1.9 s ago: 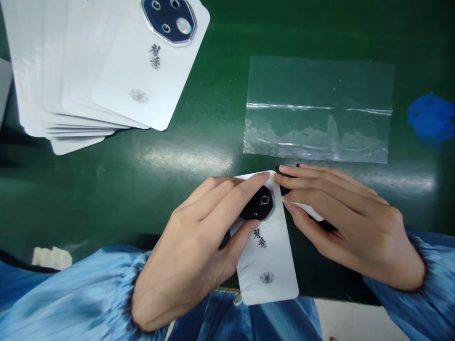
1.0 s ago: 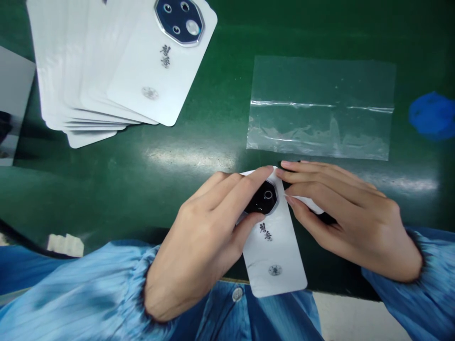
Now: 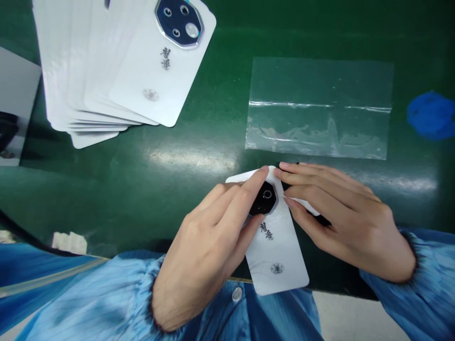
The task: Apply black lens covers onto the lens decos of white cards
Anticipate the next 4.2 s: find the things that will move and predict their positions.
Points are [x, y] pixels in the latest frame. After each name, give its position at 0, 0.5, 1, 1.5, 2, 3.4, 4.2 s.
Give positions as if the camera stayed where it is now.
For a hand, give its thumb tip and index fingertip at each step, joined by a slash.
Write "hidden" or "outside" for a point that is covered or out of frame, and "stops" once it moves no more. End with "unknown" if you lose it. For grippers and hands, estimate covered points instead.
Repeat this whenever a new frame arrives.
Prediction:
white card with black lens cover: [272, 232] [267, 233] [263, 232] [264, 225] [259, 223] [254, 228] [256, 229]
small white wiping cloth: [307, 206] [308, 204] [309, 202] [310, 199] [301, 222] stops
left hand: [259, 217]/[267, 170] [257, 229]/[253, 175] [248, 225]/[243, 175] [244, 215]/[241, 161] [263, 202]/[243, 153] [224, 177]/[235, 162] [224, 180]/[235, 166]
right hand: [293, 199]/[279, 196] [280, 240]/[268, 233] [258, 240]/[247, 229] [290, 201]/[286, 205] [283, 221]/[279, 231] [278, 232]/[280, 232] [279, 235]/[280, 233]

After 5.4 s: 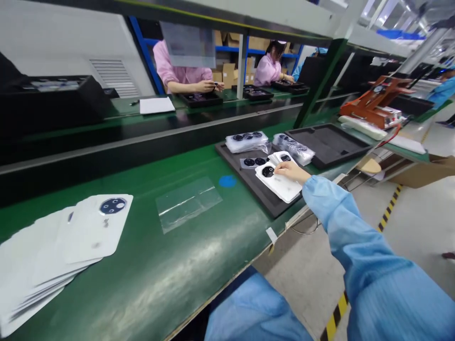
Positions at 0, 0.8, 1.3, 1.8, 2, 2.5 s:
small white wiping cloth: hidden [232, 184] [236, 193] [240, 202] [245, 205] [249, 210]
empty clear plastic sheet: [188, 204] [188, 204] [201, 193] [229, 195] [229, 201] [234, 228]
clump of blue protective films: [227, 181] [225, 182] [219, 195] [221, 199] [223, 201] [233, 233]
right hand: [272, 168]/[273, 169] [224, 184]/[224, 181] [219, 196]/[218, 191] [236, 191]/[234, 194] [242, 196]/[243, 200] [247, 202]/[247, 204]

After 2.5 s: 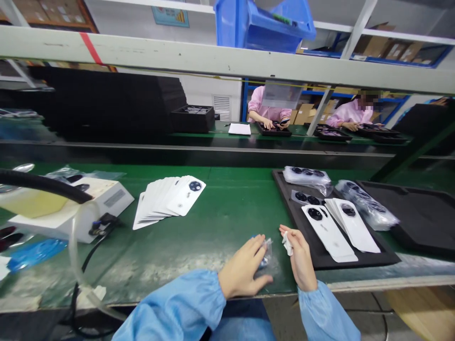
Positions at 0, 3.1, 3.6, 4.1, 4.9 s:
small white wiping cloth: [287, 243] hidden hidden [318, 257] hidden
plastic sheet of black lens covers: [306, 199] [306, 199] [306, 199] [306, 199] [313, 176]

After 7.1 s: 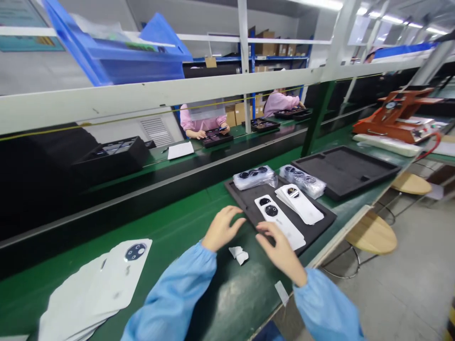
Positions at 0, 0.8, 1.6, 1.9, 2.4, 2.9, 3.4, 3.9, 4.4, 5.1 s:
white card with black lens cover: [282, 225] [281, 222] [247, 209] [252, 213] [276, 212] [274, 210] [280, 218] [283, 220] stops
plastic sheet of black lens covers: [224, 227] [198, 248] stops
stack of white cards with lens covers: [277, 224] [276, 220] [245, 211] [250, 216] [274, 214] [273, 212] [277, 221] [281, 223] stops
left hand: [242, 221]/[242, 212] [266, 198]/[263, 188] [242, 189]/[234, 184] [251, 191]/[247, 190] [276, 195]/[276, 195] [269, 192]/[268, 191] [267, 200]/[261, 195] [274, 204]/[269, 197] [282, 188]/[278, 185] [294, 190]/[289, 187]
right hand: [259, 234]/[259, 228] [277, 217]/[275, 217] [287, 209]/[292, 205] [297, 209]/[307, 206] [298, 210]/[306, 208] [298, 209]/[303, 203] [296, 211]/[305, 200] [286, 238]/[290, 219] [297, 225]/[306, 210] [306, 220]/[311, 204]

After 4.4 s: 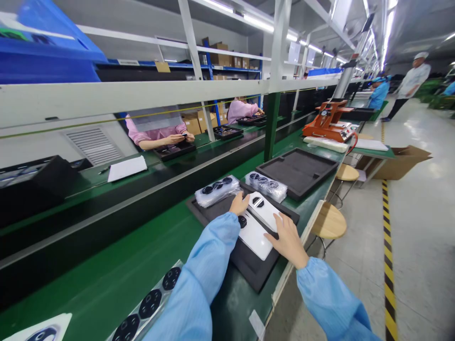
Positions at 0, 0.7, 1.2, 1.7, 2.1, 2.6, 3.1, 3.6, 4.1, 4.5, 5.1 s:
plastic sheet of black lens covers: [150, 303] [150, 303] [150, 303] [150, 303] [156, 303] outside outside outside [117, 330] [112, 333] [107, 331]
left hand: [249, 197]/[245, 194] [260, 197]/[256, 194] [257, 195]/[253, 193] [138, 285]/[145, 266] [124, 332]/[129, 324] outside outside outside outside outside outside/[85, 338]
right hand: [266, 234]/[273, 216] [275, 226]/[277, 209] [275, 225]/[276, 209] [197, 290]/[190, 276] [145, 324]/[131, 313] [113, 330]/outside [109, 334]/outside [107, 339]/outside outside outside outside

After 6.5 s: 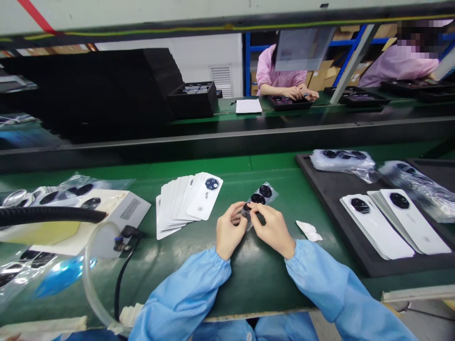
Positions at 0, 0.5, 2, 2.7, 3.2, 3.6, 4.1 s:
plastic sheet of black lens covers: [257, 200] [248, 206] [249, 222] [251, 220] [250, 224] [248, 231] [249, 231]
left hand: [247, 219]/[246, 204] [231, 198]/[232, 196] [226, 234]/[229, 235] [237, 245]/[235, 233] [233, 212]/[230, 207] [234, 212]/[233, 209] [260, 202]/[263, 201]
right hand: [253, 213]/[249, 214] [240, 183]/[239, 175] [256, 238]/[249, 240] [240, 254]/[231, 236] [249, 258]/[233, 244] [265, 199]/[264, 197] [261, 203]/[261, 206]

